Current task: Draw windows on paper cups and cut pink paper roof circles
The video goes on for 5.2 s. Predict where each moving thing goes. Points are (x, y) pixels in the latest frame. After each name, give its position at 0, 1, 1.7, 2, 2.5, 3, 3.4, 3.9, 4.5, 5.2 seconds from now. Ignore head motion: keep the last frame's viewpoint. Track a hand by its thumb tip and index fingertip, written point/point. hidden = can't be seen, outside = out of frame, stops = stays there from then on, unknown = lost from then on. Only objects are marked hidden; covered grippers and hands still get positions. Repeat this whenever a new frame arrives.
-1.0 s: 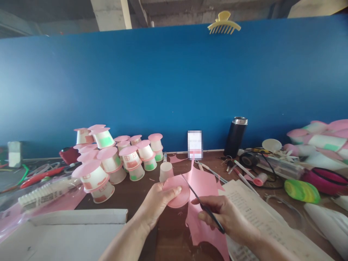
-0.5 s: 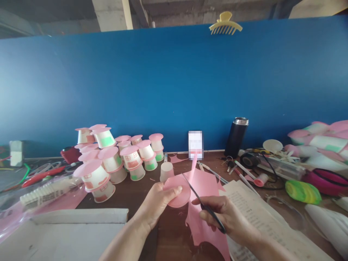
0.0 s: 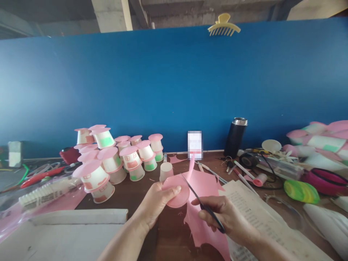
pink paper circle: (176, 191) (176, 189) (176, 188) stops
left hand: (182, 187)/(184, 189) (181, 185)/(183, 184) (182, 186)/(183, 184) (181, 185)/(183, 183) (180, 185)/(183, 183) (180, 184)/(183, 183) (177, 181)/(179, 179) (180, 183)/(181, 186) (180, 183)/(181, 185) (179, 182)/(179, 184)

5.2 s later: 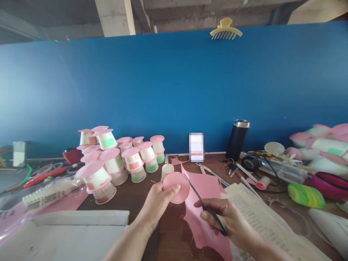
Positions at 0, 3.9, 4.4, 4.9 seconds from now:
pink paper sheet: (206, 211) (195, 191) stops

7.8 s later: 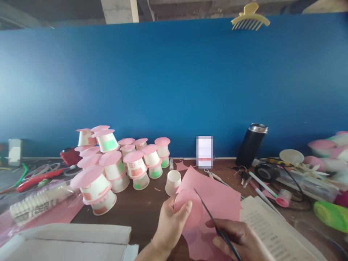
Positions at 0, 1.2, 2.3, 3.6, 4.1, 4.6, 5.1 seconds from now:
left hand: (191, 199)/(191, 207) (189, 196)/(186, 192) (191, 197)/(188, 197) (193, 201)/(199, 205) (193, 202)/(199, 204) (193, 202)/(198, 204) (191, 202)/(195, 205)
right hand: (212, 234)/(205, 229) (215, 229)/(205, 224) (219, 238)/(204, 232) (219, 237)/(205, 229) stops

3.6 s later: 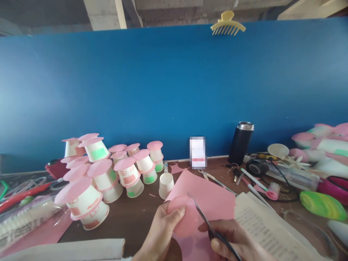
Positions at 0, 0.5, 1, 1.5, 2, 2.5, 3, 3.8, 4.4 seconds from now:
black scissors: (211, 230) (211, 231) (212, 232) (212, 232) (212, 233) (212, 235) (212, 238) (212, 241) (212, 230)
pink paper sheet: (202, 211) (202, 212) (202, 213) (202, 213) (202, 213) (202, 214) (202, 216) stops
pink paper circle: (182, 215) (181, 216) (181, 216) (180, 215) (179, 216) (177, 216) (174, 217) (172, 219) (173, 212)
left hand: (186, 205)/(193, 208) (186, 206)/(192, 207) (186, 206)/(192, 206) (184, 206)/(189, 208) (182, 207)/(188, 209) (181, 208)/(184, 213) (179, 209)/(181, 212) (178, 212)/(180, 218) (176, 204)/(180, 202)
right hand: (212, 238)/(200, 231) (210, 238)/(200, 234) (211, 239)/(200, 235) (210, 237)/(200, 234) (209, 238)/(200, 236) (208, 244)/(200, 239) (207, 246)/(200, 242) (203, 250)/(199, 245) (205, 233)/(200, 232)

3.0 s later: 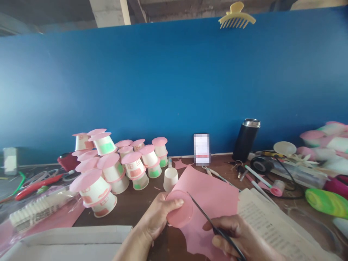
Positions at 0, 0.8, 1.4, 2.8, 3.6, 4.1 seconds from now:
black scissors: (215, 229) (215, 232) (216, 221) (216, 216) stops
pink paper circle: (179, 208) (178, 210) (178, 203) (184, 195) (187, 190) (187, 192)
left hand: (184, 201)/(186, 204) (184, 203)/(185, 209) (182, 196)/(185, 195) (180, 189)/(182, 191) stops
right hand: (211, 236)/(204, 233) (207, 239)/(203, 235) (209, 223)/(204, 223) (211, 216)/(202, 218) (213, 217)/(204, 219) (210, 219)/(203, 221)

